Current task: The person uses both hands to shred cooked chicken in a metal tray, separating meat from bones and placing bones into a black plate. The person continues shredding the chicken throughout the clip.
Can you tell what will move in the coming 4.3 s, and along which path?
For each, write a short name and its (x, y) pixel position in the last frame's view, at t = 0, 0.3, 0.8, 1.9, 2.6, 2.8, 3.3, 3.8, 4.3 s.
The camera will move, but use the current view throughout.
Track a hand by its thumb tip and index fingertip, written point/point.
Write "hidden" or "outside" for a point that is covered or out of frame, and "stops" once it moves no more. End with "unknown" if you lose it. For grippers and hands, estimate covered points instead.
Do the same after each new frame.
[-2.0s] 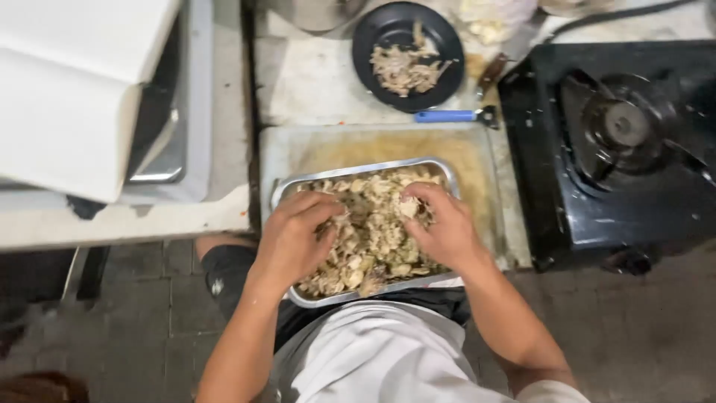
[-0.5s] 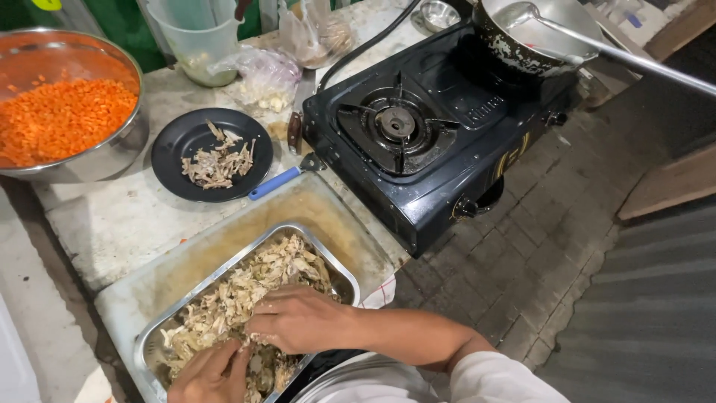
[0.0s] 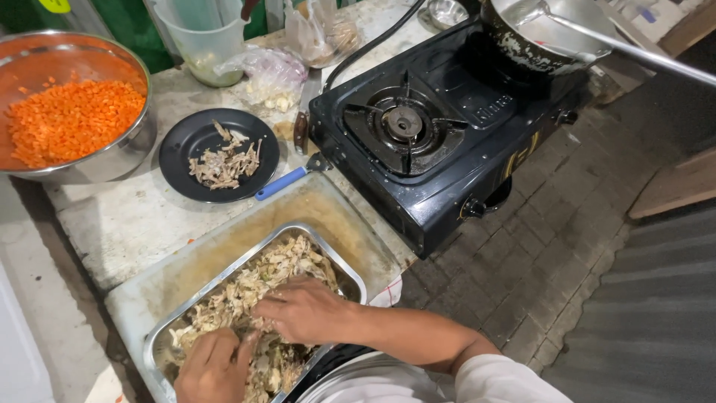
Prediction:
left hand: (257, 333)/(241, 343) (247, 320)/(229, 330) (247, 331)/(245, 318) (213, 353)/(209, 343) (244, 370)/(232, 355) (215, 379)/(208, 367) (205, 348)/(194, 330) (230, 335)/(220, 326) (231, 347)/(222, 336)
right hand: (275, 312)/(262, 316) (274, 311)/(262, 307) (270, 308)/(257, 307) (300, 299)/(284, 273) (274, 349)/(249, 336) (258, 331)/(248, 320) (238, 361)/(210, 324) (240, 336)/(225, 315) (240, 334)/(228, 330)

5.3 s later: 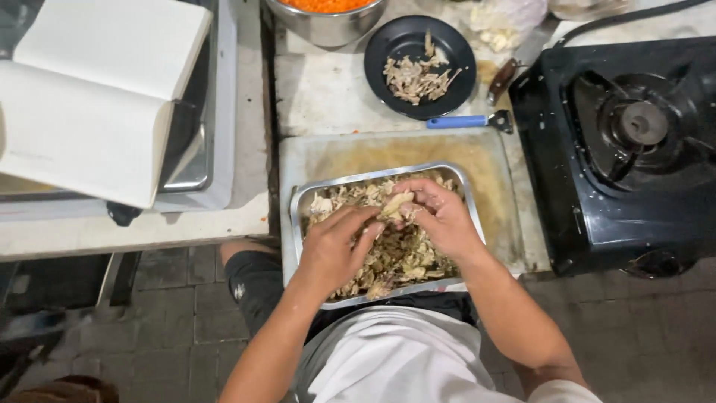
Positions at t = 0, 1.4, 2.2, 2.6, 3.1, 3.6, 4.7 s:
pale cooked chicken piece: (395, 206) (391, 216) (396, 223) (399, 223) (402, 227) (408, 212) (404, 236)
left hand: (380, 223)/(383, 209) (360, 222)/(373, 220) (371, 219)/(377, 216) (375, 222)/(377, 233) (373, 234)/(372, 243) (352, 231)/(359, 235) (367, 247)/(375, 253)
right hand: (406, 205)/(399, 185) (393, 218)/(396, 203) (395, 225)/(401, 219) (401, 223)/(393, 212) (385, 240)/(387, 229) (403, 223)/(396, 195) (399, 249)/(391, 237)

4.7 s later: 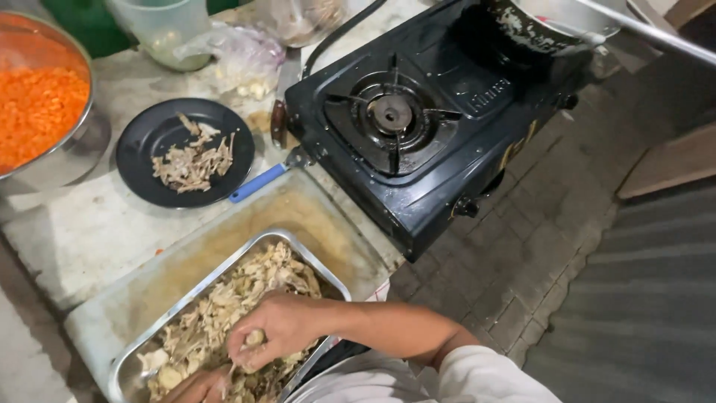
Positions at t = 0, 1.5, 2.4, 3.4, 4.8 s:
pale cooked chicken piece: (253, 339) (262, 314) (226, 349) (224, 350) (203, 361)
left hand: (219, 380)/(236, 374) (147, 183)/(158, 182) (200, 365)/(201, 353) (222, 368)/(207, 359) (185, 385)/(181, 367)
right hand: (251, 360)/(234, 355) (263, 310)/(245, 313) (239, 339)/(234, 343) (229, 331)/(234, 342) (216, 344)/(227, 346)

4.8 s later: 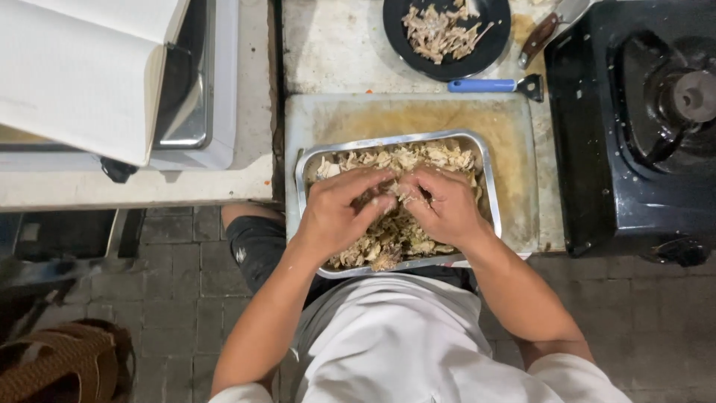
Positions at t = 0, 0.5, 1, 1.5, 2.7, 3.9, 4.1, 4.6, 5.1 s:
left hand: (388, 195)/(395, 179) (356, 216)/(367, 208) (350, 191)/(354, 179) (364, 196)/(368, 195) (416, 61)/(409, 61) (335, 211)/(345, 192) (342, 208)/(349, 189) (370, 201)/(374, 191) (361, 203)/(365, 194)
right hand: (401, 187)/(405, 195) (426, 195)/(400, 177) (419, 192)/(412, 180) (375, 203)/(367, 186) (420, 206)/(395, 195) (402, 206)/(394, 193) (406, 197)/(387, 193) (398, 203)/(379, 180) (398, 210)/(395, 181)

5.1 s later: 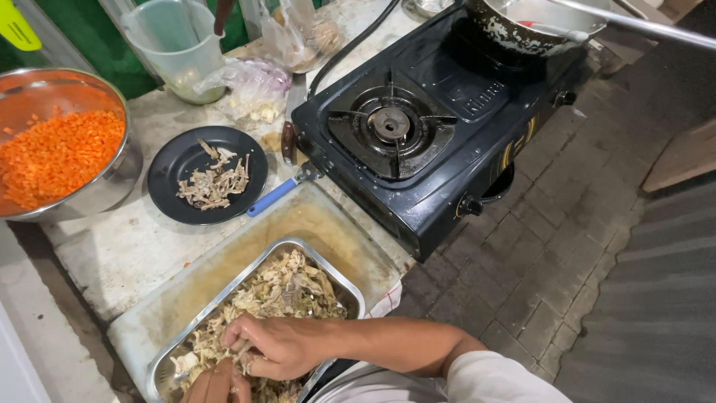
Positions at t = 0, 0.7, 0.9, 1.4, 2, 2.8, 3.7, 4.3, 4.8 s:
brownish cooked chicken piece: hidden (239, 353) (236, 355) (243, 345) (246, 349) (259, 342) (245, 342) (241, 345) (243, 354)
left hand: (230, 370)/(232, 356) (223, 364)/(236, 375) (215, 369)/(224, 394) (221, 366)/(222, 352) (231, 360)/(237, 356) (191, 381)/(201, 371) (231, 362)/(226, 354) (221, 368)/(228, 372) (228, 377)/(238, 375)
right hand: (247, 363)/(229, 341) (251, 344)/(240, 349) (245, 351)/(231, 339) (247, 331)/(239, 332) (238, 340)/(244, 341) (249, 338)/(262, 345) (250, 325)/(241, 321) (248, 333)/(240, 332) (244, 359)/(234, 346)

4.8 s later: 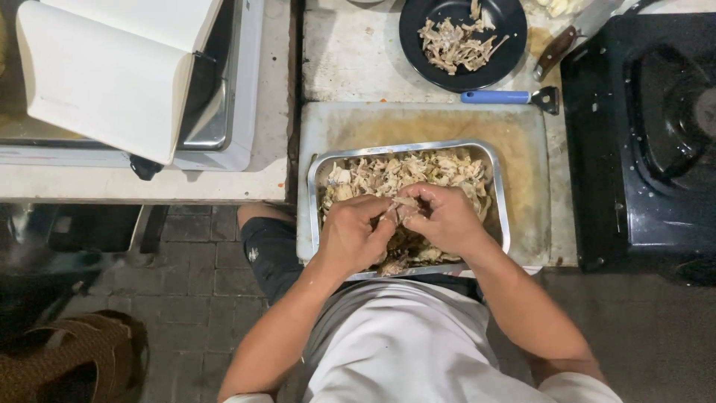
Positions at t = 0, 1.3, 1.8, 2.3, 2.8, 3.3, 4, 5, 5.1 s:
brownish cooked chicken piece: (403, 207) (443, 213) (421, 207) (394, 213) (393, 209) (389, 205) (394, 206) (400, 213) (404, 209)
small chicken bone: (390, 210) (450, 66) (450, 73) stops
left hand: (385, 214)/(391, 219) (438, 47)/(439, 44) (408, 199)/(421, 188) (376, 205)/(385, 196) (348, 198)/(356, 190) (379, 207)/(384, 202) (381, 209)/(388, 200) (390, 213)/(395, 213) (384, 210)/(390, 210)
right hand: (397, 212)/(397, 195) (452, 212)/(439, 202) (427, 200)/(422, 194) (406, 216)/(396, 210) (433, 225)/(396, 202) (389, 210)/(388, 190) (400, 207)/(402, 200) (398, 214)/(396, 206) (405, 208)/(405, 202)

